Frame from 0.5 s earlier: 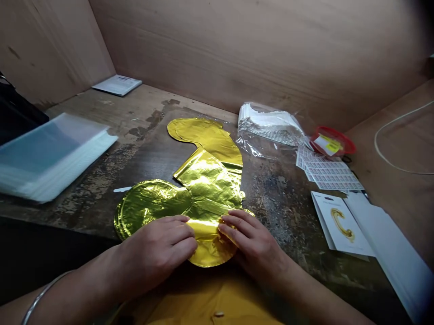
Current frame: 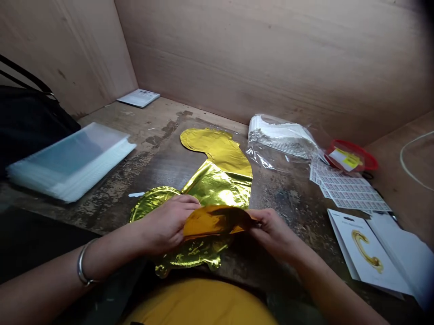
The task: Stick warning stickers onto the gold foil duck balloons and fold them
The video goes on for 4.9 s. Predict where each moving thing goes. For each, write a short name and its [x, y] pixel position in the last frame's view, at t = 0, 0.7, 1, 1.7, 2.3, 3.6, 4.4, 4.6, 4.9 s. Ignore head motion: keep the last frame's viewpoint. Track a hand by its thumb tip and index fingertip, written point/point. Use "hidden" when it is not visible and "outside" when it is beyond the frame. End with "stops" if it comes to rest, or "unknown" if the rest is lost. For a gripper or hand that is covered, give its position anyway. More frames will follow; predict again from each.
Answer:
gold foil balloon: [216, 206] [214, 200] [214, 202] [213, 200] [210, 202] [219, 204] [217, 251] [219, 230] [215, 211]
left hand: [196, 221]/[209, 225] [195, 213]/[202, 213] [192, 214]/[201, 213] [200, 213]/[206, 201] [208, 205]/[206, 180] [218, 226]/[222, 218] [195, 235]/[199, 239] [198, 227]/[199, 232] [196, 219]/[192, 220]
right hand: [238, 224]/[235, 232] [233, 208]/[230, 208] [237, 212]/[237, 222] [235, 207]/[238, 217] [211, 228]/[211, 196] [236, 229]/[225, 216] [229, 280]/[225, 238] [231, 241]/[226, 236] [233, 223]/[233, 231]

